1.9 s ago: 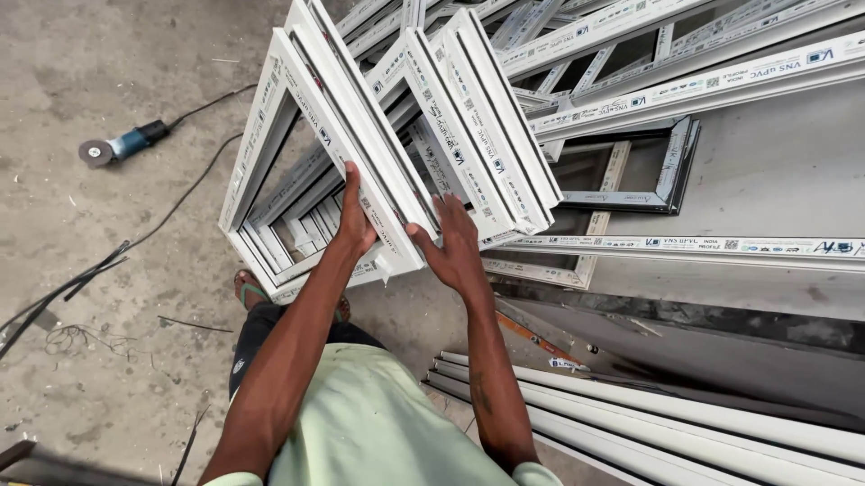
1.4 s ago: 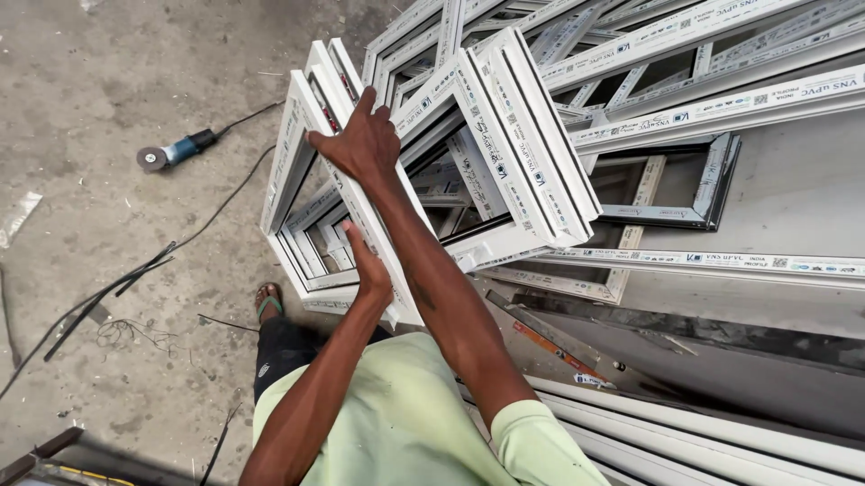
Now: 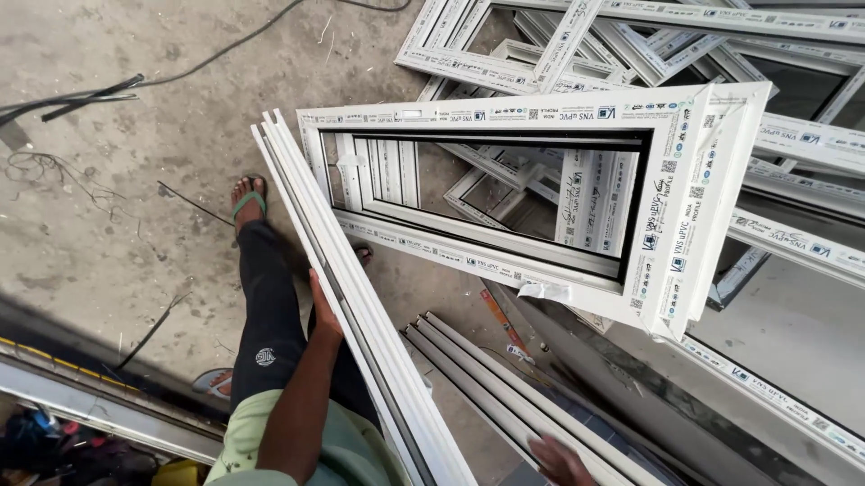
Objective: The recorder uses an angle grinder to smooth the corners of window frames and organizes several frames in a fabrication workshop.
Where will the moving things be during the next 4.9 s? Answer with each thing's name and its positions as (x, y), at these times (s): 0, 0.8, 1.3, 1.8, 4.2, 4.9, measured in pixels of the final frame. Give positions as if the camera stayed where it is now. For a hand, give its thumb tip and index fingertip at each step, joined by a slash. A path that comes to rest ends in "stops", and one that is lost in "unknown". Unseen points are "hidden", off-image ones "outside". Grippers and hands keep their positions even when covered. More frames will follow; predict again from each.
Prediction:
pair of white window frames: (358, 311) (325, 228) (280, 203) (351, 135) (480, 328) (361, 301)
single white window frame: (493, 203) (493, 203) (493, 203) (493, 203) (493, 203) (501, 167)
left hand: (310, 268)/(346, 258) (278, 262)/(332, 238) (142, 151)/(309, 119) (329, 276)/(372, 251) (463, 316)/(494, 263) (301, 319)/(335, 228)
right hand: (521, 455)/(531, 406) (405, 453)/(443, 377) unknown

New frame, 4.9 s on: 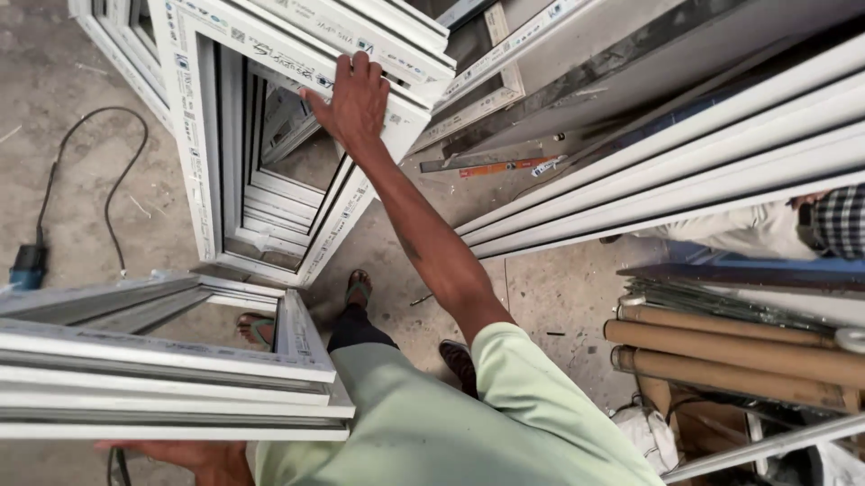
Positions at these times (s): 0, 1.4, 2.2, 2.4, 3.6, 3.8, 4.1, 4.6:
pair of white window frames: (182, 364) (135, 413) (107, 438) (110, 442) (152, 453) (161, 459) (160, 454) (114, 444)
single white window frame: (277, 135) (203, 295) (208, 296) (212, 299) (290, 290) (277, 291) (270, 288) (266, 298)
left hand: (113, 427)/(114, 360) (1, 448)/outside (140, 395)/(97, 400) (130, 395)/(91, 385) (63, 411)/(35, 383) (57, 422)/(33, 398) (50, 434)/(33, 404) (20, 420)/outside
right hand: (307, 91)/(340, 59) (151, 346)/(186, 300) (168, 328)/(204, 276) (163, 334)/(203, 276) (137, 365)/(148, 295) (135, 380)/(147, 313) (138, 385)/(138, 321) (143, 394)/(136, 334)

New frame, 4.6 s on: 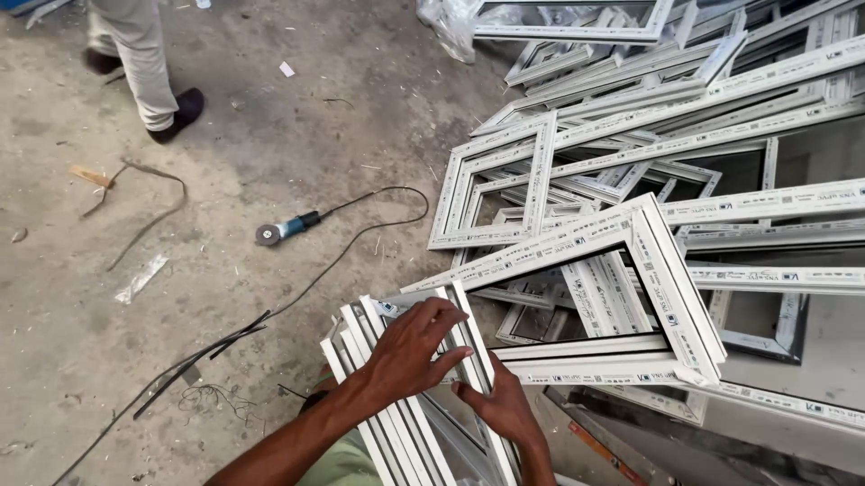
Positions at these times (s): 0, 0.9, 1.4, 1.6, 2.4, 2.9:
single white window frame: (459, 385) (489, 409) (489, 403) (494, 412) (536, 430) (550, 434)
left hand: (465, 354)/(460, 319) (531, 406)/(519, 402) (529, 409)/(511, 411) (529, 413)/(516, 414) (511, 425)/(513, 403) (499, 421)/(499, 399)
right hand: (457, 388)/(470, 351) outside/(523, 451) (511, 482)/(526, 438) (503, 460)/(522, 407) (539, 452)/(542, 420) (536, 432)/(544, 402)

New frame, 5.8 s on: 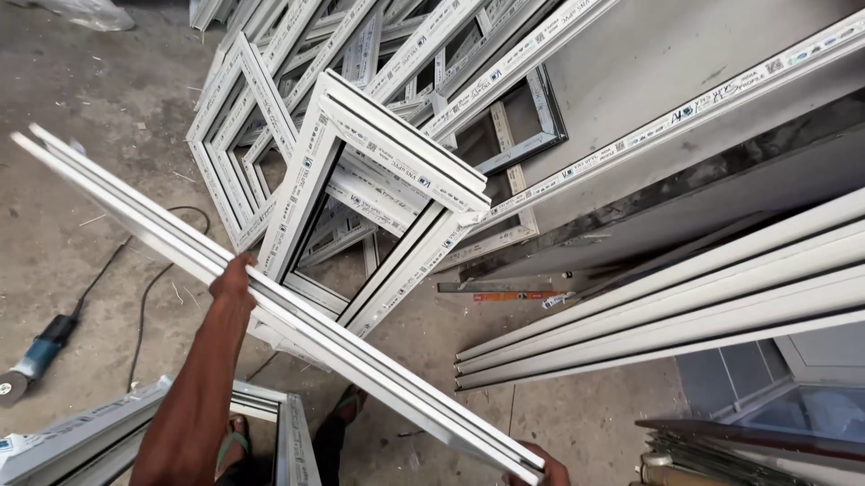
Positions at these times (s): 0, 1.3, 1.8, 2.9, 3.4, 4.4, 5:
pair of white window frames: (149, 439) (149, 439) (149, 439) (179, 429) (181, 406) (260, 349) (248, 282)
single white window frame: (277, 308) (252, 234) (169, 392) (331, 348) (337, 350) (418, 335) (421, 304)
left hand: (252, 257)/(245, 267) (330, 366)/(300, 345) (334, 401)/(321, 375) outside/(200, 386) (210, 451)/(199, 350) (287, 411)/(277, 322) (294, 336)/(286, 244)
right hand: outside/(510, 463) (386, 303)/(332, 282) (333, 360)/(275, 398) (492, 329)/(448, 336) (516, 369)/(472, 354) (525, 389)/(513, 355) (530, 329)/(521, 314)

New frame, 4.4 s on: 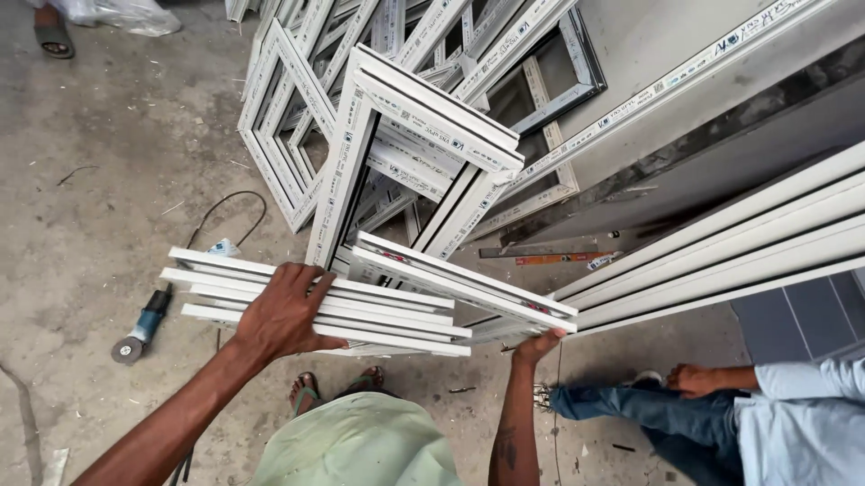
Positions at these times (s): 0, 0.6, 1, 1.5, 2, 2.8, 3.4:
pair of white window frames: (318, 304) (300, 248) (338, 228) (363, 218) stops
single white window frame: (459, 294) (460, 266) (468, 235) (480, 246) stops
left hand: (344, 346)/(329, 272) (344, 285)/(331, 206) (375, 254)/(345, 171) (413, 204)/(383, 134) (381, 188)/(335, 166) (262, 412)/(247, 426) outside
right hand: (562, 333)/(551, 304) (567, 279)/(559, 266) (575, 238)/(569, 235) (529, 283)/(524, 291) unknown

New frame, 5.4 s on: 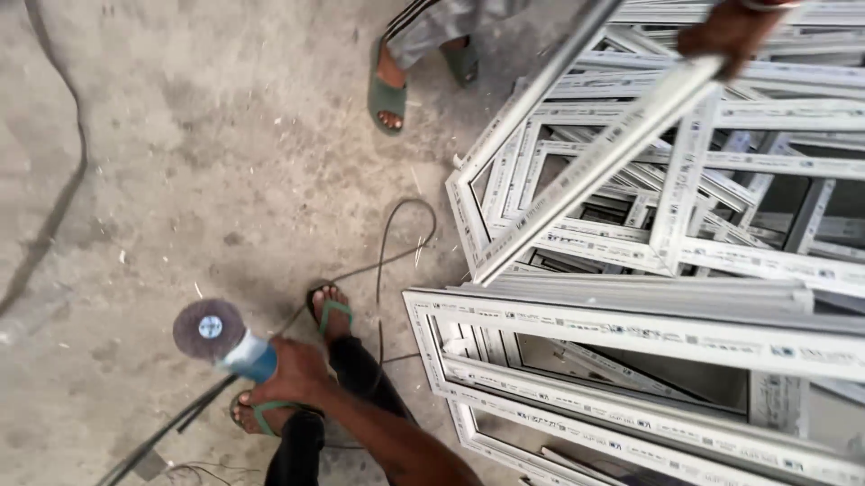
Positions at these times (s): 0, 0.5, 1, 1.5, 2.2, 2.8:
blue angle grinder: (241, 351) outside outside outside outside outside

